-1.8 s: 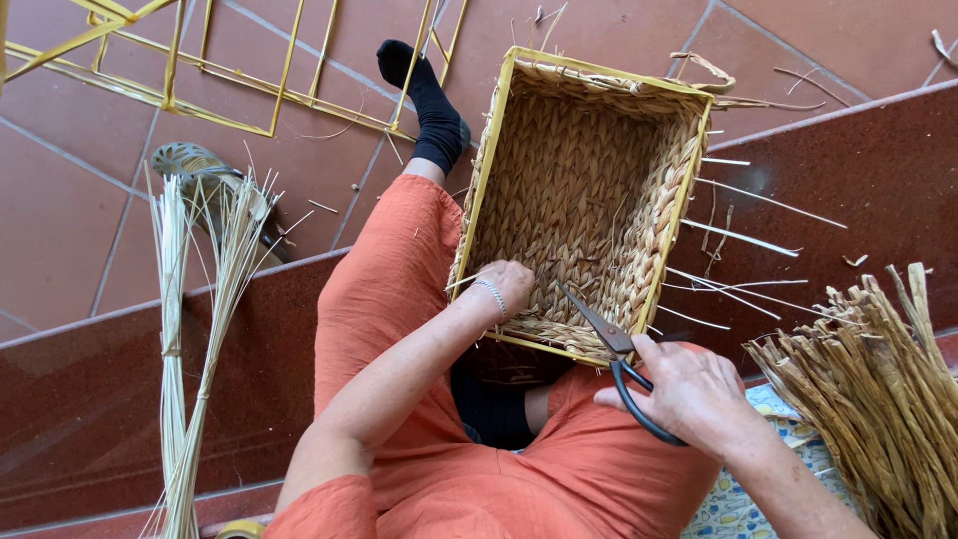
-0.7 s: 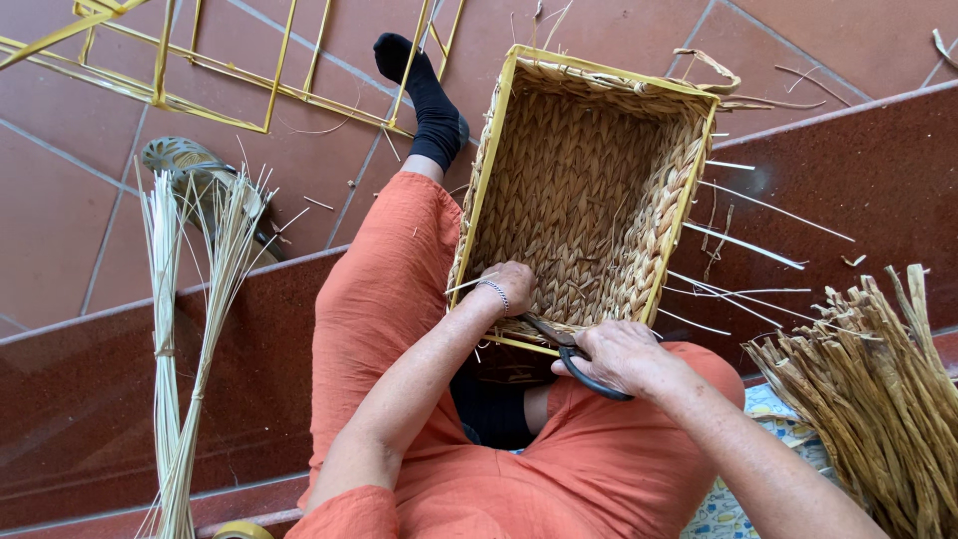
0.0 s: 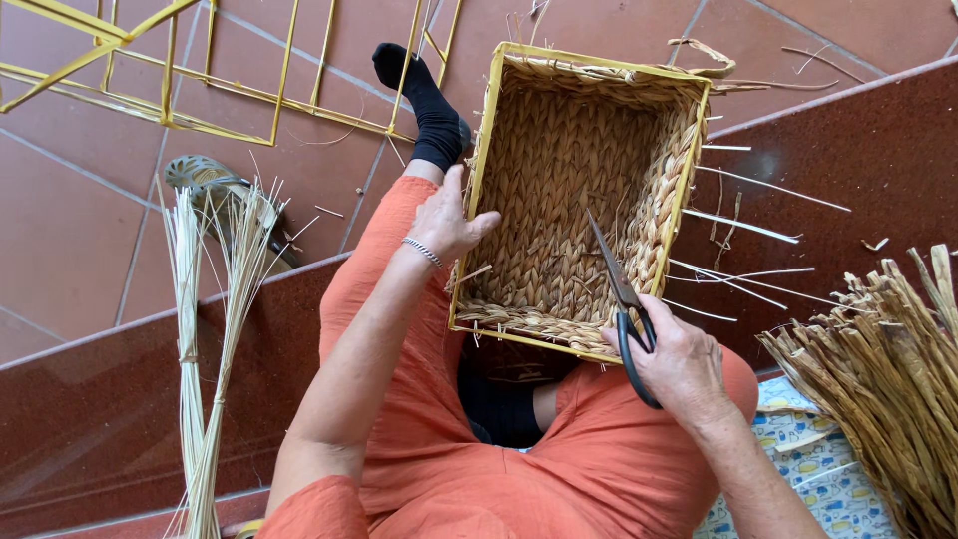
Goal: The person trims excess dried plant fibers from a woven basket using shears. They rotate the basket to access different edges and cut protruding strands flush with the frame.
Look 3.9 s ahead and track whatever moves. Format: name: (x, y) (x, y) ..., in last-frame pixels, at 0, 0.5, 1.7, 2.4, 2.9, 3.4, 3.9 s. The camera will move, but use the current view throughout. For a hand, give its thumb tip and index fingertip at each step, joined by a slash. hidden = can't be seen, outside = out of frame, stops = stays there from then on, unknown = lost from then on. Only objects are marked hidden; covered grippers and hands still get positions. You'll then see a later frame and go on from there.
rectangular woven basket with yellow frame: (579, 202) (584, 205) (587, 209) (574, 234) (579, 229) (592, 252) (550, 462)
large black-handled shears: (629, 304) (659, 258) (758, 246) (800, 182) (799, 260) (914, 365) outside
left hand: (491, 214)/(455, 164) (476, 233)/(471, 194) (454, 196)/(458, 163) (452, 310)/(443, 268) (461, 252)/(437, 225) (416, 247)/(405, 200) (346, 338)/(337, 290)
right hand: (604, 336)/(633, 300) (637, 290)/(670, 252) (730, 264)/(776, 239) (767, 201)/(803, 165) (775, 265)/(792, 240) (894, 428)/(886, 331) outside

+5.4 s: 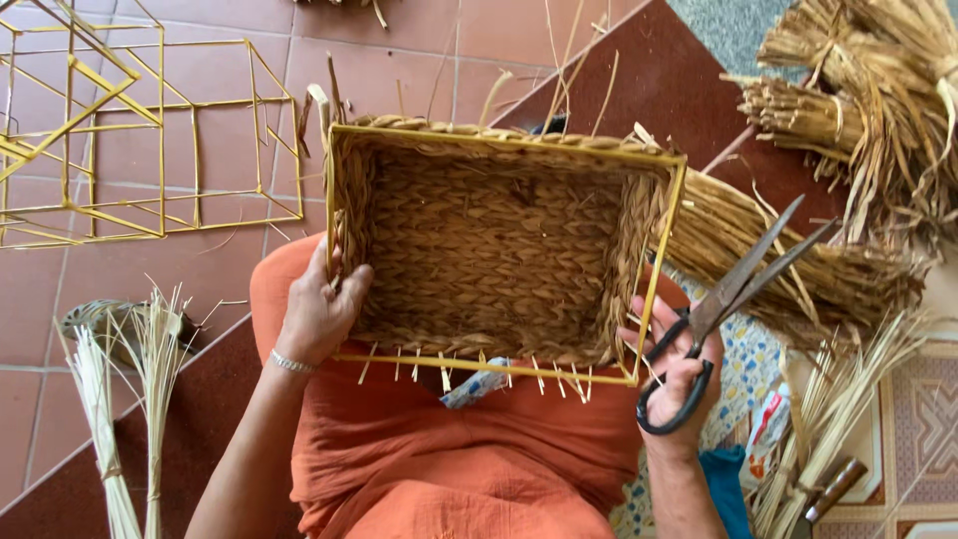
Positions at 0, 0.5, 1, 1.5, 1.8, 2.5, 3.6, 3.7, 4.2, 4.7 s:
rectangular woven basket with yellow frame: (500, 250) (515, 248) (524, 268) (526, 268) (530, 249) (551, 246) (560, 252) (560, 252) (559, 252) (561, 259)
large black-handled shears: (704, 322) (703, 371) (624, 401) (608, 406) (639, 366) (546, 363) (509, 341) (509, 343) (505, 350) (537, 332)
left hand: (364, 268)/(342, 227) (467, 307)/(475, 289) (514, 346)/(512, 338) (506, 346)/(521, 319) (446, 280)/(467, 242) (457, 329)/(463, 332) (401, 326)/(406, 324) (406, 325)/(410, 322) (393, 325)/(402, 317) (398, 341)/(406, 334)
right hand: (690, 368)/(697, 302) (682, 415)/(707, 345) (634, 460)/(638, 379) (618, 451)/(622, 384) (640, 429)/(647, 338) (554, 403)/(555, 348) (512, 388)/(511, 326) (512, 387)/(508, 328) (508, 380)/(507, 337) (540, 377)/(541, 321)

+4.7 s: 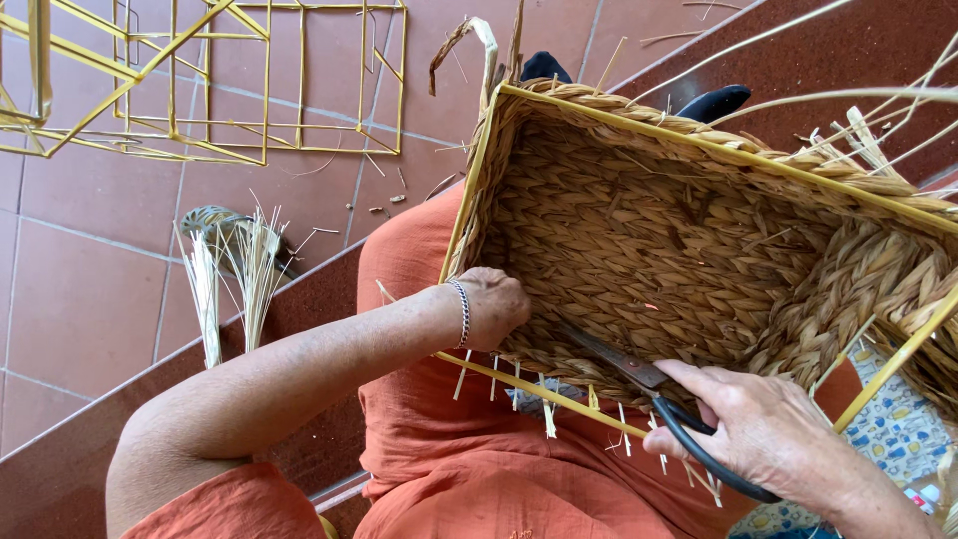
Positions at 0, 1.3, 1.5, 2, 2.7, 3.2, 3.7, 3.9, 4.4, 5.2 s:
rectangular woven basket with yellow frame: (693, 273) (691, 276) (688, 279) (676, 284) (696, 275) (710, 274) stops
large black-handled shears: (650, 380) (625, 380) (653, 350) (643, 328) (558, 334) (560, 331) (555, 339) (553, 333) (539, 334) (539, 329)
left hand: (481, 327)/(490, 319) (544, 273)/(576, 254) (480, 201)/(491, 188) (446, 215)/(436, 163) (471, 225)/(487, 171) (473, 229)/(489, 181) stops
right hand: (643, 444)/(656, 362) (617, 421)/(625, 354) (640, 415)/(660, 338) (640, 350)/(630, 313) (587, 300)/(589, 395) (576, 313)/(552, 356) (596, 304)/(551, 364) (593, 303)/(544, 358) (559, 322)/(529, 361) (560, 309)/(527, 352)

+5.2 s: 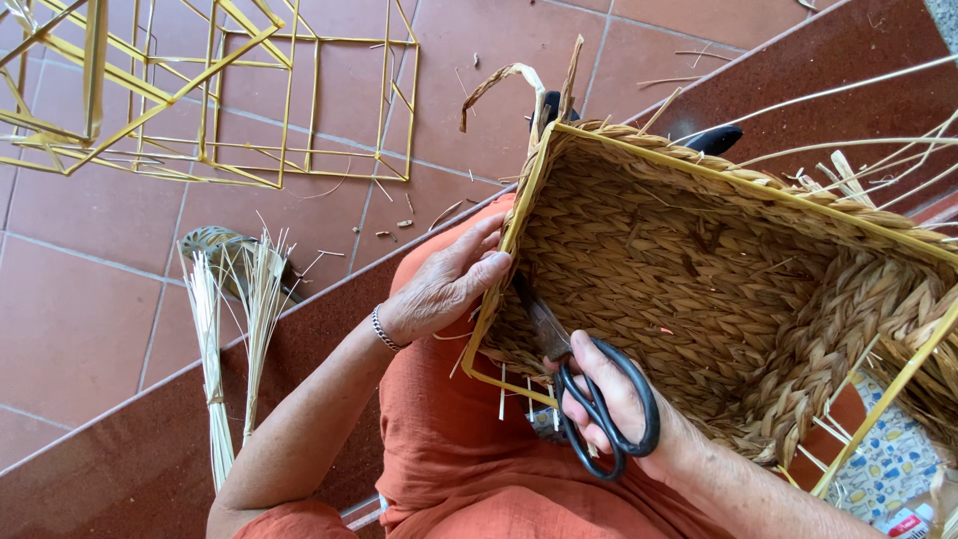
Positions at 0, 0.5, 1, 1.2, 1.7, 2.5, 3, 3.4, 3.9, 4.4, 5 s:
rectangular woven basket with yellow frame: (713, 307) (708, 307) (676, 302) (663, 299) (616, 295) (625, 301) (629, 302) (629, 302) (621, 298) (642, 296) (643, 298)
large black-handled shears: (561, 352) (607, 343) (784, 423) (917, 469) (942, 525) outside (784, 532) outside (899, 465) (875, 442) (839, 440)
left hand: (503, 260)/(514, 213) (502, 260)/(511, 215) (503, 256)/(510, 209) (511, 265)/(508, 210) (685, 423)/(663, 406) (687, 416)/(681, 414) (699, 424)/(698, 422) (684, 399)/(693, 396) (750, 396)/(738, 384) (746, 376)/(741, 386) (741, 373)/(736, 379)
right hand: (583, 333)/(548, 375) (634, 343)/(585, 363) (781, 463)/(783, 408) outside/(928, 441) outside outside outside outside outside/(953, 451) (938, 478)/(910, 419) (891, 481)/(877, 437)

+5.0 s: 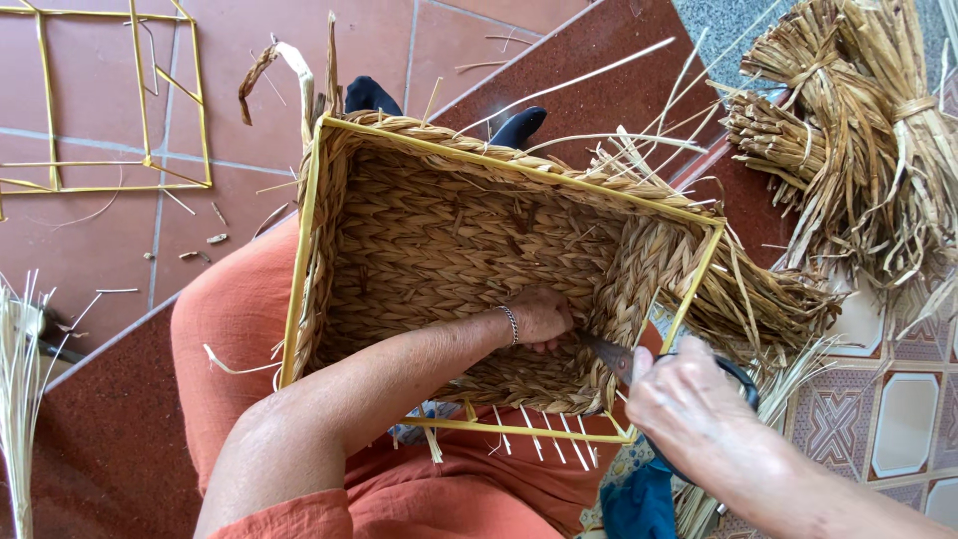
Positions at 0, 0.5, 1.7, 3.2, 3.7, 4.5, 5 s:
rectangular woven basket with yellow frame: (491, 273) (485, 267) (478, 259) (447, 203) (465, 214) (373, 245) (348, 217)
large black-handled shears: (632, 367) (785, 402) (665, 250) (619, 224) (552, 219) (520, 223) (506, 151)
left hand: (568, 326)/(566, 332) (513, 309)/(499, 302) (289, 265)/(289, 240) (243, 145)/(252, 128) (467, 227)/(474, 204) (289, 202)/(282, 223) (145, 135)/(156, 166)
right hand: (666, 389)/(655, 357) (771, 459)/(803, 391) (628, 262)/(661, 227) (574, 251)/(598, 223) (518, 238)/(542, 200) (518, 237)/(514, 220) (496, 134)/(500, 130)

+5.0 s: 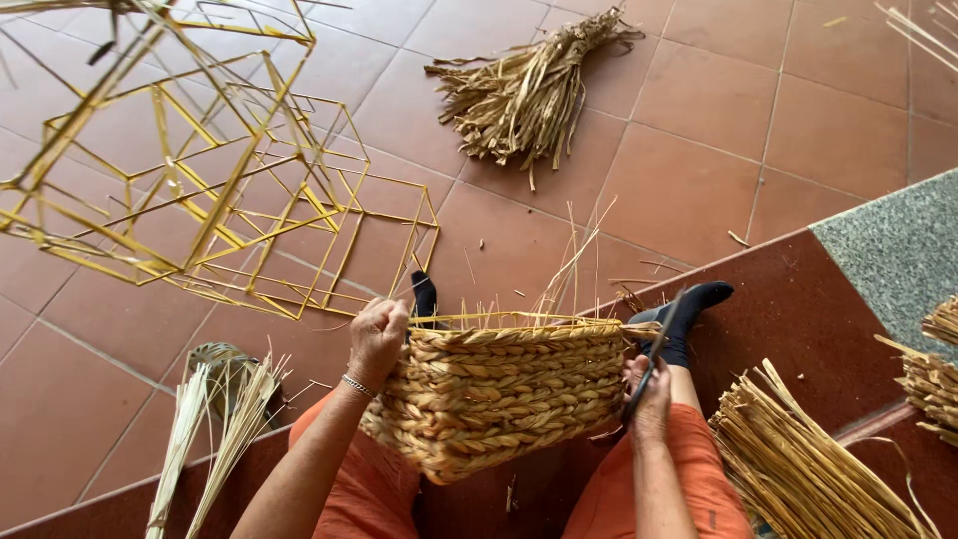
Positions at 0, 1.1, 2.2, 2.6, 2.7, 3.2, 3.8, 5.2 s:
rectangular woven basket with yellow frame: (501, 389) (496, 426) (475, 428) (468, 424) (468, 421) (463, 407) stops
large black-handled shears: (651, 367) (672, 473) outside outside outside outside outside (586, 519)
left hand: (401, 306)/(397, 324) (388, 377)/(357, 352) (458, 457)/(393, 404) (459, 476)/(423, 427) (458, 478)/(423, 428) (441, 453)/(421, 417) (445, 454)/(420, 416) (448, 464)/(420, 422)
right hand: (643, 351)/(648, 347) (679, 490)/(644, 456) outside outside/(608, 536) outside/(601, 525) outside outside/(591, 525) outside/(583, 503)

